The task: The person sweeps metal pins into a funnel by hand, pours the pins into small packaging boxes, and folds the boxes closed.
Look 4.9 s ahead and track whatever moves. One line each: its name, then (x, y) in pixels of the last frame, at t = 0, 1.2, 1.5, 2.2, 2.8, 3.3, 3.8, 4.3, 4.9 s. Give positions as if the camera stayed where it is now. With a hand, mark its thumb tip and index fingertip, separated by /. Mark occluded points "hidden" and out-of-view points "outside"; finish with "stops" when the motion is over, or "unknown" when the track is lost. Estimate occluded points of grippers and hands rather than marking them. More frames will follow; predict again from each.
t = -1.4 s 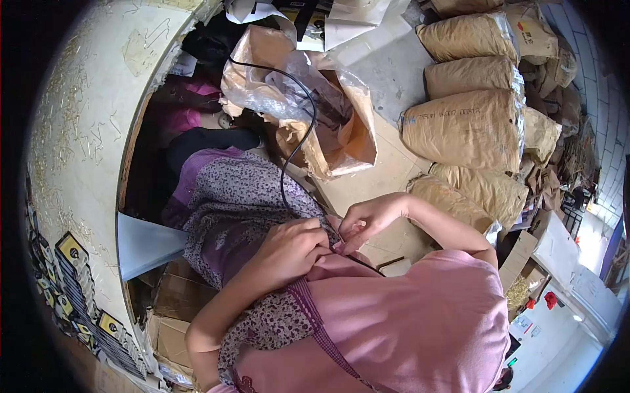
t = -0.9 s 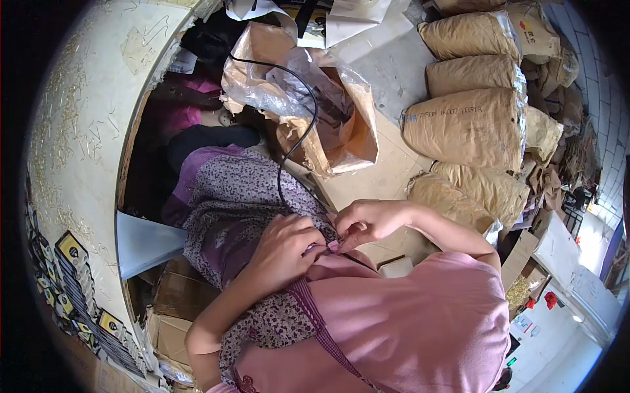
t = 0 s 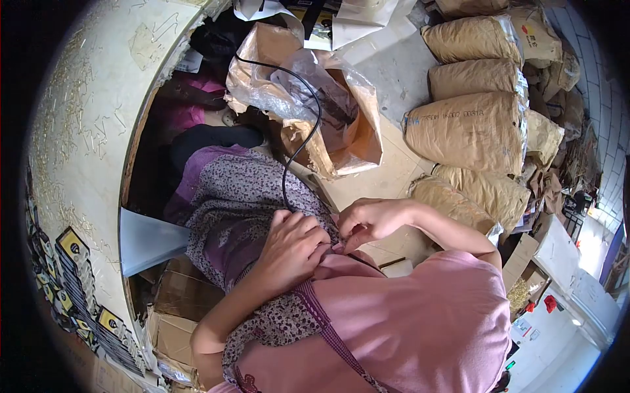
small black and yellow box: hidden hidden hidden hidden (174, 331) (185, 284) stops
loose gold metal pins: hidden (55, 124) (62, 168) (80, 183) (97, 212) (111, 231) stops
left hand: (326, 248)/(324, 243) (98, 286)/(86, 282) (58, 292)/(50, 287) unknown
right hand: (349, 252)/(355, 243) (63, 208)/(51, 190) (68, 210)/(56, 200) (64, 198)/(55, 197) (85, 228)/(72, 230) (137, 280)/(98, 269) (170, 230)/(157, 239) (200, 257)/(183, 245) (157, 251)/(138, 258)

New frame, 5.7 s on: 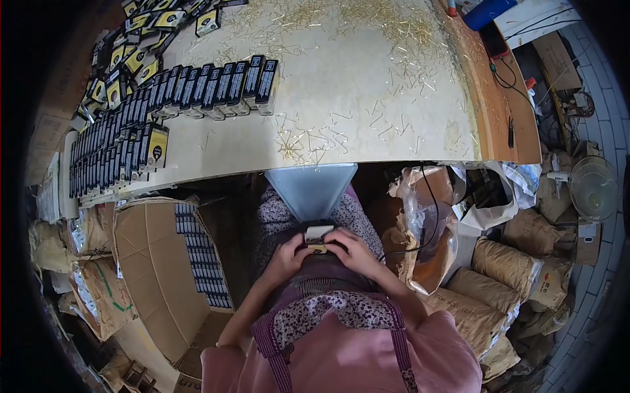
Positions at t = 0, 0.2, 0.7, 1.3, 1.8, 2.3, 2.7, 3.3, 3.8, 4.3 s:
small black and yellow box: (317, 244) (317, 250) (320, 251) (323, 254) (166, 157) stops
small black and yellow box: (207, 23) (207, 23) (207, 23) (207, 23) (207, 23) (207, 16) (203, 15) (282, 227) (316, 245) (319, 248)
loose gold metal pins: (305, 140) (305, 140) (305, 140) (305, 140) (305, 140) (286, 21) (335, 41) (322, 107) (311, 149) (313, 211)
left hand: (308, 250)/(309, 235) (309, 253)/(306, 233) (311, 256)/(311, 240) (315, 257)/(312, 235) (164, 169)/(145, 152) (222, 4)/(194, 17) (208, 28)/(188, 4) (284, 235)/(269, 208) (318, 247)/(315, 226) (298, 227)/(308, 232)
right hand: (329, 247)/(326, 238) (330, 245)/(327, 237) (326, 237)/(323, 231) (332, 247)/(327, 242) (320, 203)/(321, 175) (268, 52)/(272, 27) (322, 59)/(323, 38) (338, 113)/(327, 94) (301, 203)/(294, 158) (341, 215)/(337, 208)

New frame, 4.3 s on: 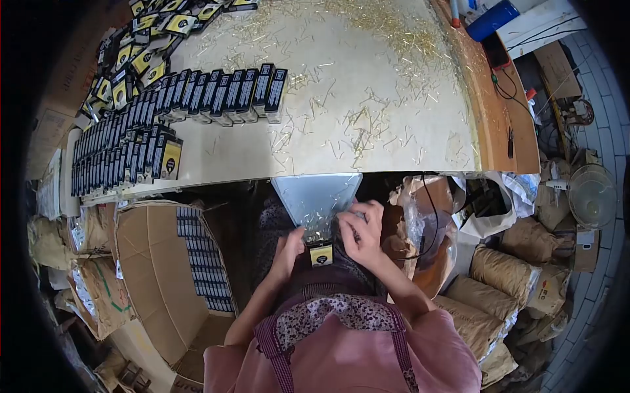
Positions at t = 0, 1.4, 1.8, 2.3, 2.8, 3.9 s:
loose gold metal pins: (317, 218) (299, 124) (299, 124) (299, 124) (294, 150) (297, 121)
left hand: (301, 233)/(311, 239) (312, 247)/(317, 229) (311, 250)/(317, 230) (312, 255)/(314, 244) (316, 247)/(317, 233) (316, 245)/(318, 233)
right hand: (345, 223)/(341, 216) (331, 239)/(333, 226) (332, 251)/(328, 238) (330, 247)/(328, 235) (296, 202)/(287, 179) (332, 251)/(327, 238)

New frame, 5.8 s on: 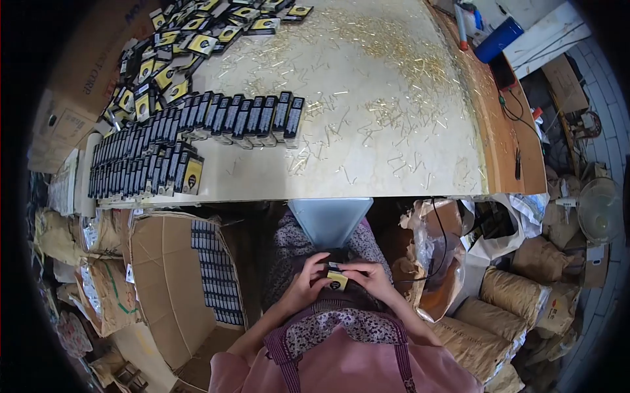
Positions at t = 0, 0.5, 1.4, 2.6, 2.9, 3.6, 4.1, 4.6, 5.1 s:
small black and yellow box: (336, 279) (196, 178) (203, 172) stops
small black and yellow box: (177, 91) (177, 91) (185, 205) (330, 270) (330, 270) (330, 273) (331, 278) (333, 278) (285, 253)
loose gold metal pins: (313, 142) (313, 142) (337, 157) (308, 164) stops
left hand: (329, 281)/(326, 257) (165, 155)/(149, 140) (208, 224)/(174, 176) (319, 252)/(324, 252) (320, 255)/(323, 251) (322, 275)/(316, 256) (323, 280)/(324, 269) (326, 281)/(327, 269) (272, 254)/(276, 248)
right hand: (345, 274)/(339, 267) (321, 196)/(328, 160) (351, 151)/(341, 133) (336, 273)/(339, 256) (336, 268)/(341, 252) (345, 273)/(344, 263) (339, 267)/(336, 258) (341, 267)/(336, 259) (340, 248)/(339, 235)

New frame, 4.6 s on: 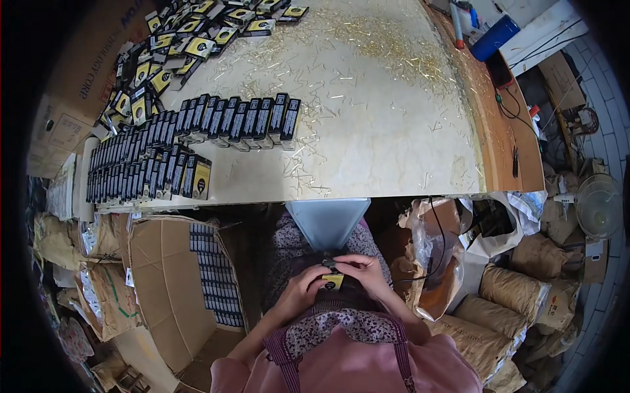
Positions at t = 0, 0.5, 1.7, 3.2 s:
small black and yellow box: (332, 279) (284, 255) (211, 163) (211, 163)
small black and yellow box: (199, 47) (199, 47) (201, 42) (333, 274)
loose gold metal pins: (305, 167) (305, 167) (339, 96) (328, 170)
left hand: (325, 282)/(326, 269) (271, 256)/(274, 250) (201, 57)/(193, 29) (331, 279)/(336, 259)
right hand: (340, 267)/(334, 260) (339, 249)/(337, 236) (333, 115)/(332, 93) (321, 225)/(321, 198)

